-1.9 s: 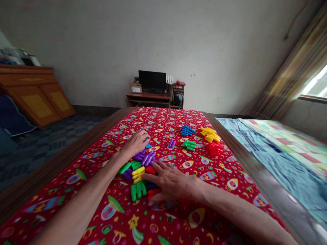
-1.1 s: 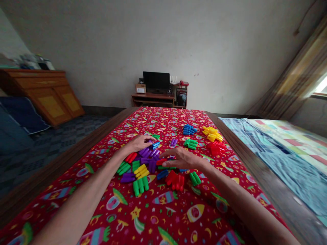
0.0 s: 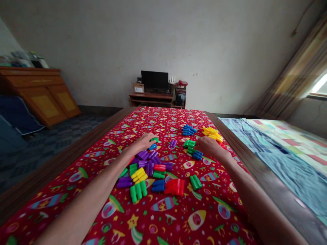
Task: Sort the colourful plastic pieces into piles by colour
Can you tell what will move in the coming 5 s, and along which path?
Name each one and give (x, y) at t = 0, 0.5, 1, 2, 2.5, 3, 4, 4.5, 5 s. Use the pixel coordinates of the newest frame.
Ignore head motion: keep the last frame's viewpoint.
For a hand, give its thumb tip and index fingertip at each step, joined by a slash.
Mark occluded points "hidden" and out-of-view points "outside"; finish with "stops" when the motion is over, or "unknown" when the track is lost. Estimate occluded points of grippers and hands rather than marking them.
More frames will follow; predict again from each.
small green plastic piece: (154, 140) (166, 138) (191, 150) (180, 138) (186, 146) (186, 151) hidden hidden hidden
blue plastic piece: (158, 185) (158, 185) (158, 185) (158, 185) (158, 185) (157, 186) (192, 134) hidden hidden
wide green plastic piece: (138, 191) (138, 191) (138, 191) (138, 191) (138, 191) (138, 191) (143, 191) (147, 185) (152, 180)
left hand: (155, 141)/(158, 138) (167, 141)/(168, 135) (186, 157)/(192, 150) (182, 144)/(180, 138) (172, 150)/(177, 142) (158, 150)/(162, 146) (135, 200)/(151, 184) (140, 188)/(156, 185) unknown
right hand: (196, 146)/(198, 148) (195, 159)/(197, 154) (199, 158)/(200, 153) (182, 139)/(181, 141) (185, 149)/(186, 152) (162, 183)/(162, 180) (193, 124)/(193, 127) (190, 135)/(194, 133) (190, 123)/(194, 122)

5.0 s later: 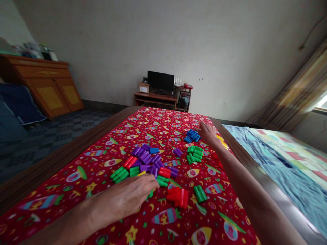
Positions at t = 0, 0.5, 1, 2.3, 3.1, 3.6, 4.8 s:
wide green plastic piece: (155, 187) (161, 181) (161, 179) (161, 180) (161, 181) (161, 182) (203, 172)
right hand: (196, 129)/(200, 128) (195, 137)/(193, 139) (196, 143)/(195, 137) (187, 136)/(188, 136) (200, 133)/(201, 133) (197, 141)/(198, 140) (200, 172)/(204, 178)

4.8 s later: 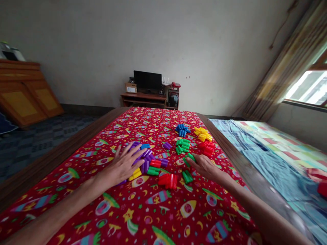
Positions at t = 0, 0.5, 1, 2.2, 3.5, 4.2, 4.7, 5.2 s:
wide green plastic piece: (189, 159) (189, 161) (186, 150) hidden (187, 152) stops
green plastic piece: (187, 176) (187, 176) (187, 176) (175, 150) hidden hidden hidden hidden
narrow green plastic piece: (153, 171) (153, 171) (153, 171) (153, 171) (184, 142) (181, 144) hidden hidden
red plastic piece: hidden hidden hidden (131, 158) (171, 143) (169, 145) (205, 130) (211, 147)
yellow plastic piece: (135, 174) (136, 178) (132, 181) stops
left hand: (140, 161)/(146, 153) (143, 165)/(147, 155) (144, 162)/(148, 157) (128, 164)/(131, 157) (171, 141)/(174, 137) (169, 142)/(168, 142) (170, 144)/(172, 139) (164, 152)/(168, 146)
right hand: (187, 160)/(191, 165) (190, 168)/(186, 159) (185, 154)/(184, 144) (168, 160)/(169, 161) (184, 137)/(184, 142) (179, 139)/(179, 141) (202, 133)/(201, 133) (217, 144)/(218, 148)

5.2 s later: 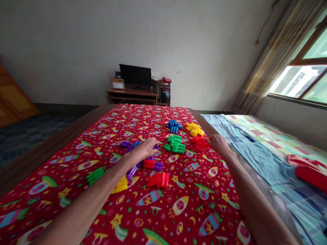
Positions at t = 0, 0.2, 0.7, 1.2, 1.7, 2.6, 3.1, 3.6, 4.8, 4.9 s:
small blue plastic piece: (137, 144) (137, 144) (138, 146) (143, 144) (155, 147) (180, 120) hidden hidden hidden hidden
red plastic piece: (163, 180) (163, 180) (163, 180) (167, 176) (171, 172) stops
red plastic piece: (154, 180) (154, 180) (154, 180) (157, 166) (153, 168) stops
narrow red plastic piece: (149, 164) (149, 164) (149, 164) (148, 161) (142, 176) stops
left hand: (156, 150)/(160, 144) (157, 149)/(159, 144) (138, 140)/(138, 136) (145, 148)/(149, 146) (158, 143)/(161, 142) (159, 136)/(161, 138) (156, 136)/(160, 138) (152, 133)/(156, 135) (153, 142)/(155, 142) (154, 143)/(156, 143)
right hand: (208, 139)/(209, 143) (210, 135)/(211, 140) (159, 176)/(154, 164) (155, 172)/(152, 167) (163, 158)/(160, 146) (182, 121)/(183, 126) unknown

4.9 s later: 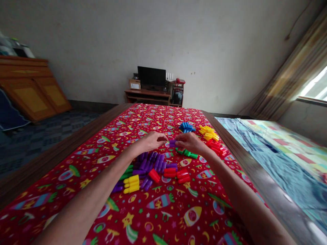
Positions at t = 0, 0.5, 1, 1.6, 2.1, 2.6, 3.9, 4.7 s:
red plastic piece: (183, 176) (183, 176) (186, 160) (200, 135) (222, 135) (209, 145) (202, 147) (210, 144)
small purple plastic piece: (172, 144) (214, 182) stops
purple plastic piece: (172, 166) (176, 166) (173, 161) (174, 154) (175, 156) (175, 157) (179, 151) (181, 149)
left hand: (167, 144)/(169, 144) (173, 175)/(179, 169) (169, 171)/(175, 164) (174, 157)/(180, 151) (177, 160)/(180, 156) (177, 160)/(180, 156) (179, 148)/(178, 148) (179, 149)/(179, 147)
right hand: (177, 144)/(174, 145) (211, 173)/(214, 180) (184, 164)/(178, 159) (201, 136)/(196, 131) (218, 138)/(218, 134) (213, 147)/(204, 143) (202, 150)/(199, 149) (216, 145)/(214, 148)

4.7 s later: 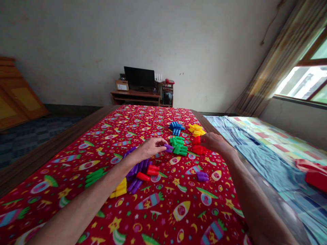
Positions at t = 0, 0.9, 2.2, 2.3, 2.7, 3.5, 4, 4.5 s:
purple plastic piece: (169, 148) (197, 166) (197, 170) (198, 170) hidden hidden hidden hidden
purple plastic piece: hidden hidden (167, 147) (183, 151) (192, 168) (190, 171) stops
long purple plastic piece: hidden hidden (141, 156) (139, 155) (136, 152) (137, 158) (152, 156) (193, 166)
left hand: (167, 148)/(168, 147) (148, 149)/(149, 146) (148, 158)/(145, 157) (146, 158)/(143, 156) (145, 155)/(141, 154) (139, 161)/(142, 158) (156, 160)/(156, 151) (141, 152)/(143, 146)
right hand: (203, 142)/(202, 144) (198, 168)/(194, 169) (170, 148)/(168, 148) (182, 149)/(180, 150) (193, 157)/(191, 158) (193, 162)/(199, 168) (173, 169)/(166, 158) (187, 161)/(183, 163)

